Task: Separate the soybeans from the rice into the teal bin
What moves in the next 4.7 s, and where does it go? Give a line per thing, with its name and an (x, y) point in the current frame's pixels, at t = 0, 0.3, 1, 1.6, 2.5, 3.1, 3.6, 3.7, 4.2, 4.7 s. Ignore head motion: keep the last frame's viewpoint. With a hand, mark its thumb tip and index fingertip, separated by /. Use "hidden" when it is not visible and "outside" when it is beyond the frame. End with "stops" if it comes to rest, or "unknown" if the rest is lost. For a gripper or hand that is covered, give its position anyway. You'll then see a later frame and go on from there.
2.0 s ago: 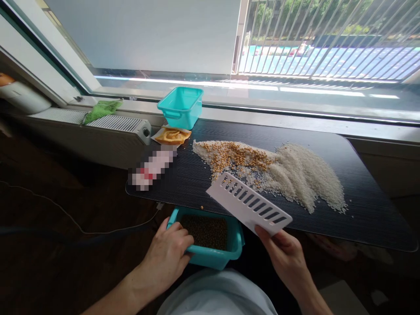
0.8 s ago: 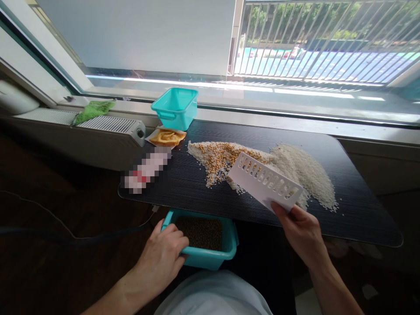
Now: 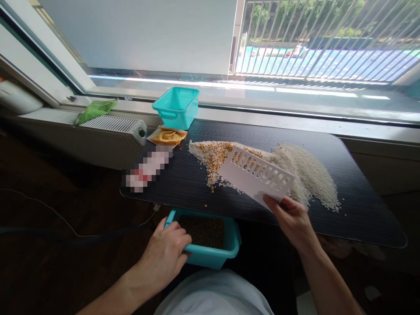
white slotted plastic divider: (256, 177) (249, 180) (256, 186) (251, 191) (249, 201) (227, 184) (203, 190) (193, 204) (240, 197) (265, 169)
teal bin with soybeans: (203, 238) (203, 238) (202, 237) (201, 238) (201, 237) (192, 233) (183, 231) (182, 231) (198, 233) (210, 237)
left hand: (183, 248)/(184, 255) (183, 248)/(184, 255) (184, 247)/(185, 254) (184, 247)/(184, 254) (183, 247)/(182, 254) (174, 245)/(175, 251) (165, 243)/(165, 251) (163, 244)/(164, 250) (180, 243)/(182, 249) (193, 244)/(193, 250)
right hand: (262, 196)/(258, 191) (259, 198)/(252, 193) (266, 206)/(260, 198) (264, 212)/(255, 203) (262, 221)/(254, 212) (238, 202)/(232, 198) (222, 205)/(213, 206) (218, 212)/(208, 215) (254, 214)/(245, 204) (277, 184)/(271, 182)

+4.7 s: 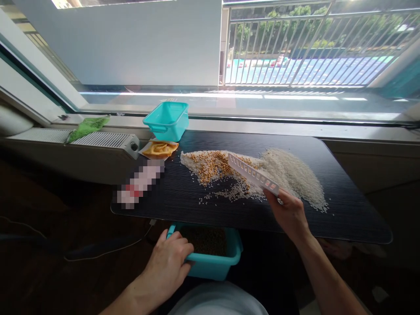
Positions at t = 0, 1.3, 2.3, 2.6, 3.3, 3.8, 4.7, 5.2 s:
white slotted plastic divider: (253, 175) (211, 220) (230, 205) (251, 179) (269, 211) (251, 183) (258, 236) (227, 217)
teal bin with soybeans: (205, 249) (203, 251) (206, 249) (208, 249) (216, 257) (211, 255) (208, 250) (195, 248)
left hand: (187, 258)/(187, 265) (188, 260)/(186, 265) (188, 260)/(189, 268) (192, 258)/(192, 266) (200, 263)/(198, 272) (194, 264)/(193, 275) (192, 258)/(189, 267) (179, 259)/(177, 267)
right hand: (266, 190)/(260, 188) (237, 229)/(226, 226) (253, 212)/(242, 210) (268, 190)/(259, 188) (288, 226)/(279, 222) (268, 196)/(260, 195) (274, 249)/(265, 243) (243, 224)/(234, 222)

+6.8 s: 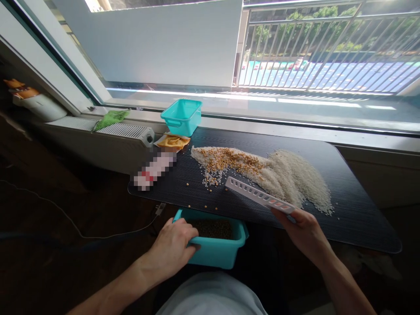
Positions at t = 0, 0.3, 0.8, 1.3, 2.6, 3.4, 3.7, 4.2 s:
white slotted plastic divider: (259, 196) (244, 199) (204, 190) (176, 184) (248, 187) (246, 166) (250, 180) (250, 183)
teal bin with soybeans: (211, 237) (199, 233) (183, 225) (163, 220) (198, 237) (200, 238) stops
left hand: (194, 243)/(192, 250) (182, 242)/(180, 250) (169, 234)/(168, 240) (149, 229)/(148, 235) (180, 244)/(178, 253) (182, 245)/(180, 255) stops
right hand: (274, 209)/(267, 207) (258, 210)/(250, 209) (220, 198)/(214, 198) (192, 184)/(183, 185) (261, 196)/(254, 196) (259, 176)/(253, 178) (264, 188)/(257, 187) (263, 192)/(257, 192)

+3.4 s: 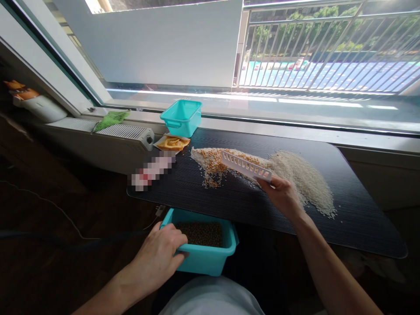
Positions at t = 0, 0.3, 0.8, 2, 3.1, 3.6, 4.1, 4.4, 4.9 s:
white slotted plastic divider: (246, 167) (251, 182) (250, 185) (255, 177) (261, 218) (185, 193) (243, 176) (242, 179) (238, 176)
teal bin with soybeans: (199, 242) (200, 241) (202, 242) (203, 243) (211, 248) (173, 233) (188, 239) (191, 240) (192, 240)
left hand: (181, 249)/(179, 258) (182, 248)/(180, 258) (184, 249)/(181, 260) (182, 251)/(186, 259) (191, 254)/(187, 263) (156, 243)/(157, 252) (168, 248)/(169, 257) stops
right hand: (259, 178)/(254, 179) (265, 190)/(258, 188) (264, 194)/(257, 194) (269, 185)/(261, 182) (277, 232)/(268, 227) (208, 189)/(199, 191) (256, 188)/(250, 190) stops

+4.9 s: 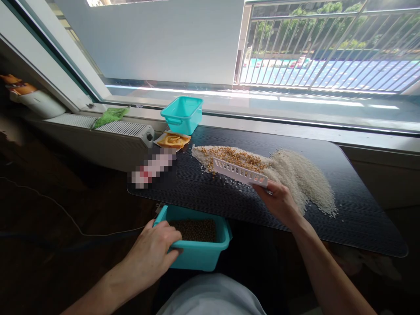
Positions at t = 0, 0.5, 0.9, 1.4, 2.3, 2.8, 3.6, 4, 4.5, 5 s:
white slotted plastic divider: (240, 174) (233, 176) (237, 181) (223, 180) (235, 191) (246, 211) (268, 183) (241, 199) (249, 186) (257, 197)
teal bin with soybeans: (193, 237) (193, 237) (193, 235) (187, 232) (182, 229) (200, 238) (206, 242) (206, 241) (198, 237) (203, 238)
left hand: (172, 246)/(173, 255) (174, 245)/(175, 254) (174, 243)/(174, 252) (172, 238)/(170, 248) (166, 237)/(166, 244) (181, 247)/(180, 256) (187, 248)/(187, 258) (188, 248)/(186, 258) (182, 244)/(180, 254) (185, 244)/(184, 253)
right hand: (255, 184)/(249, 186) (248, 183)/(244, 187) (253, 189)/(249, 192) (240, 188)/(236, 194) (250, 198)/(243, 198) (262, 223)/(253, 218) (278, 199)/(271, 195) (258, 209)/(248, 206) (260, 200)/(252, 196) (267, 210)/(260, 207)

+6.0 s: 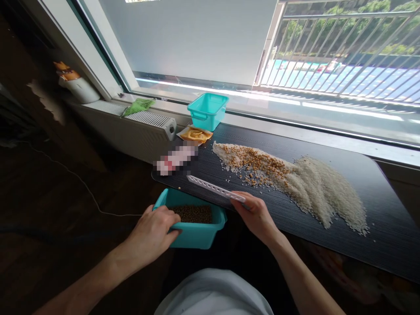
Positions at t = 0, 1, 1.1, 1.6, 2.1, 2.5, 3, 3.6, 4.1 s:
white slotted plastic divider: (215, 189) (297, 195) (295, 199) (294, 194) (286, 190) (274, 190) (318, 252) (283, 218) (251, 219)
teal bin with soybeans: (190, 219) (220, 238) (220, 238) (225, 240) (227, 240) (231, 244) (252, 257) (226, 241) (211, 230)
left hand: (175, 227)/(177, 232) (198, 242)/(201, 250) (199, 243)/(201, 251) (205, 242)/(207, 251) (208, 242)/(208, 252) (212, 246)/(212, 255) (230, 256)/(230, 266) (208, 244)/(207, 255) (192, 236)/(193, 243)
right hand: (233, 199)/(224, 198) (306, 213)/(301, 208) (305, 216)/(299, 210) (305, 210)/(297, 208) (300, 207)/(291, 203) (290, 202)/(281, 203) (336, 273)/(325, 260) (301, 232)/(292, 227) (268, 227)/(257, 223)

